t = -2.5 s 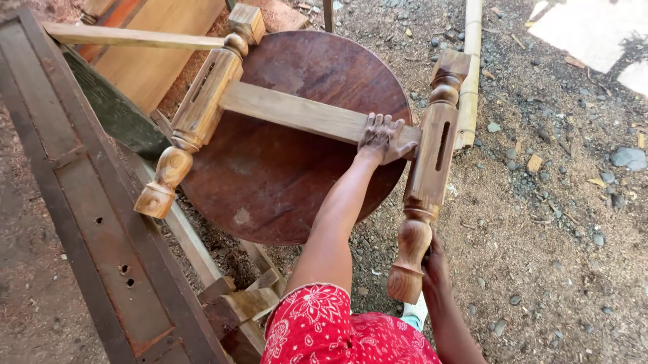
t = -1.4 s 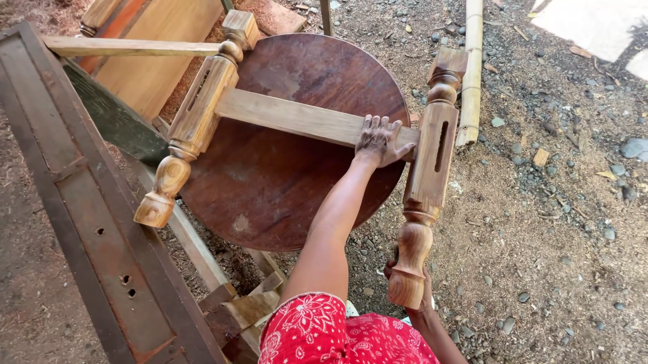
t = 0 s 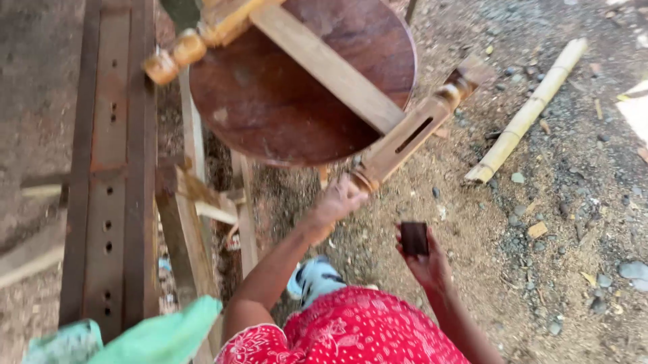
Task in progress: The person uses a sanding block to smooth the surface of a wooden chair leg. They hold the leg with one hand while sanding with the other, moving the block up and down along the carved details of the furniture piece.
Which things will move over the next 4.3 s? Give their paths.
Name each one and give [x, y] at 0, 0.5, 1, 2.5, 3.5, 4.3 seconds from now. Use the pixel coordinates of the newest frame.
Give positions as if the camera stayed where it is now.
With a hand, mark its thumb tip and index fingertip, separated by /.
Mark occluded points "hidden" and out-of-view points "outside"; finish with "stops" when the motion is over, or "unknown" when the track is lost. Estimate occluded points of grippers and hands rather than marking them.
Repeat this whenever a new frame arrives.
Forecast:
dark sanding block: [413, 239] [423, 232] [443, 199] [380, 193] [372, 186] [372, 185]
wooden chair frame with carved legs: [339, 81] [369, 116] [396, 129] [421, 94] [419, 94] [410, 92]
left hand: [367, 196]/[355, 191] [365, 212]/[355, 208] [375, 218]/[373, 217] [331, 231]/[330, 216] [339, 232]/[327, 216] [343, 233]/[323, 236]
right hand: [431, 228]/[408, 222] [441, 221]/[418, 211] [462, 189]/[437, 178] [390, 203]/[377, 196] [382, 191]/[375, 196] [376, 197]/[362, 191]

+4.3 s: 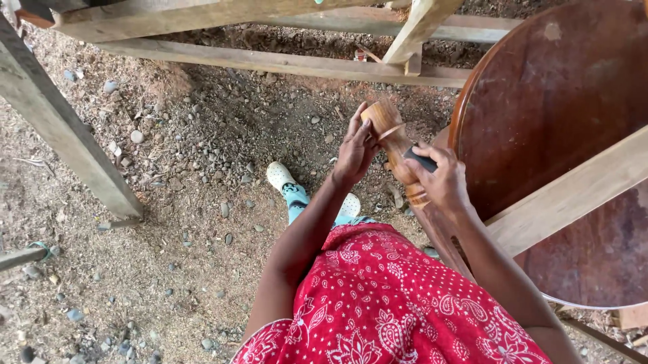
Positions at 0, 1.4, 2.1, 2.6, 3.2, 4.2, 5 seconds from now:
dark sanding block: [421, 160] [409, 171] [405, 157] [405, 163] [403, 161] [401, 153] [394, 150]
wooden chair frame with carved legs: [526, 224] [514, 232] [514, 232] [513, 233] [510, 225] [525, 221] [520, 214]
left hand: [367, 122]/[365, 103] [372, 127]/[374, 111] [372, 126]/[375, 112] [372, 126]/[376, 110] [399, 180]/[393, 154] [395, 179]/[396, 149] [404, 174]/[396, 147]
right hand: [406, 162]/[416, 148] [395, 183]/[402, 167] [392, 164]/[401, 150] [392, 172]/[399, 156] [414, 158]/[408, 143] [594, 164]/outside [587, 159]/outside

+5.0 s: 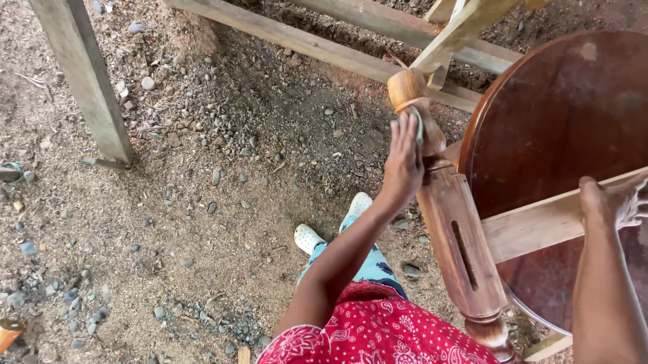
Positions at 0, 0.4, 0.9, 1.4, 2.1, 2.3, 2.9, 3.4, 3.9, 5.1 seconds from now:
dark sanding block: [416, 124] [411, 121] [423, 131] [431, 140] [412, 126] [412, 138] [402, 117] [404, 126] [405, 117] [400, 118]
wooden chair frame with carved legs: [511, 233] [514, 232] [516, 229] [515, 229] [518, 230] [523, 227] [522, 226] [522, 227] [520, 224] [521, 222]
left hand: [418, 152]/[420, 120] [419, 145]/[413, 118] [422, 147]/[415, 119] [420, 162]/[427, 128] [412, 144]/[410, 122] [408, 155]/[411, 131] [406, 133]/[407, 118] [404, 138]/[398, 116] [409, 141]/[404, 112] [401, 127]/[408, 126]

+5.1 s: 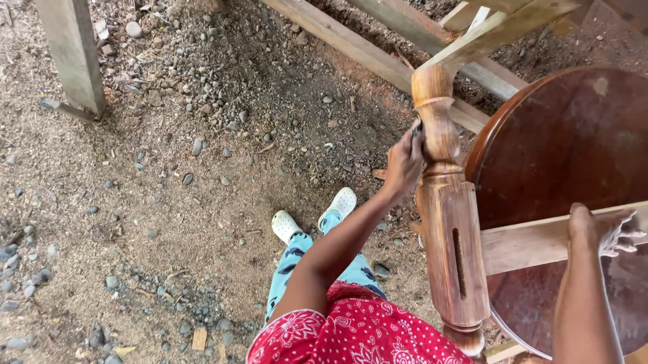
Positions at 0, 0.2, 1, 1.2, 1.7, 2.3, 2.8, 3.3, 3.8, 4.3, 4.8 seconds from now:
dark sanding block: [416, 128] [413, 141] [408, 134] [411, 147] [423, 138] [438, 127] [432, 133] [404, 148] [407, 155] [352, 136] [293, 192]
wooden chair frame with carved legs: [511, 247] [511, 250] [509, 253] [509, 250] [505, 249] [502, 253] [499, 257] [499, 258] [500, 254] [506, 257] [524, 263]
left hand: [416, 137]/[421, 137] [414, 138]/[419, 151] [408, 123]/[419, 130] [410, 129]/[420, 132] [417, 127]/[433, 127] [418, 120]/[436, 119] [408, 131]/[424, 129] [399, 134]/[409, 134] [401, 142]/[412, 148] [335, 124]/[348, 120] [273, 189]/[289, 185]
right hand: [571, 215]/[638, 216] [572, 213]/[639, 214] [570, 214]/[635, 217] [571, 213]/[637, 217] [567, 209]/[632, 214] [564, 215]/[630, 217] [565, 219]/[629, 221] [569, 222]/[632, 225] [566, 223]/[627, 226] [567, 198]/[615, 195] [414, 129]/[413, 126]

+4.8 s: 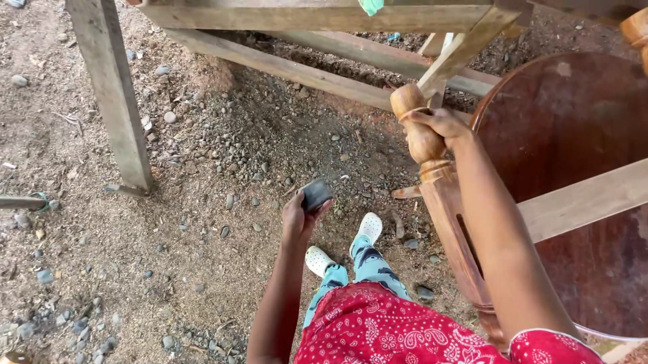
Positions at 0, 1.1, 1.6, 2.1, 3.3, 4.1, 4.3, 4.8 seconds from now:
dark sanding block: [316, 194] [331, 188] [378, 126] [411, 120] [408, 117] [422, 111] [425, 109] [421, 112]
wooden chair frame with carved legs: [542, 216] [547, 216] [564, 215] [526, 238] [513, 243] [518, 243] [514, 243] [512, 243]
left hand: [298, 193]/[311, 189] [326, 185]/[332, 179] [380, 132]/[385, 128] [416, 125]/[417, 104] [407, 133]/[418, 124] [429, 132]/[413, 131] [428, 129]/[432, 124] [427, 130]/[429, 125]
right hand: [408, 118]/[410, 117] [425, 106]/[412, 117] [415, 124]/[407, 131] [564, 182]/[588, 179] [555, 216]/[597, 231] [564, 214]/[601, 229] [561, 215]/[599, 231] [557, 215]/[596, 231]

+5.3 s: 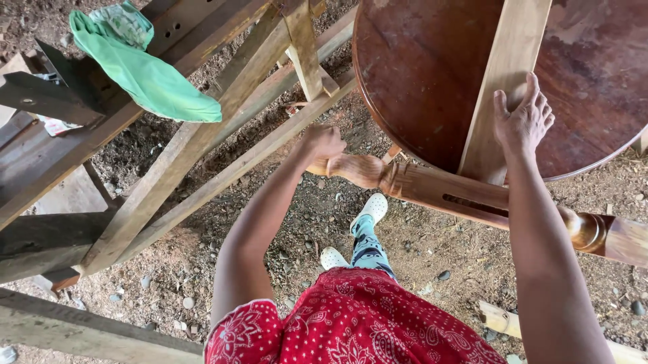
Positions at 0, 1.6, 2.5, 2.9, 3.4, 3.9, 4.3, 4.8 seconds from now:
dark sanding block: hidden [317, 169] [318, 164] [314, 155] hidden hidden hidden [322, 168]
wooden chair frame with carved legs: [488, 147] [522, 145] [539, 141] [530, 147] [512, 148] [516, 144] [518, 141] [519, 135]
left hand: [325, 139]/[314, 140] [338, 174]/[330, 164] [337, 169]/[331, 160] [338, 161]/[332, 149] [351, 134]/[338, 143] [363, 148]/[350, 158] [361, 137]/[342, 144] [347, 173]/[336, 158]
right hand: [496, 91]/[535, 71] [526, 86]/[546, 81] [545, 81]/[543, 91] [536, 88]/[536, 101] [519, 84]/[559, 56] [527, 75]/[567, 46] stops

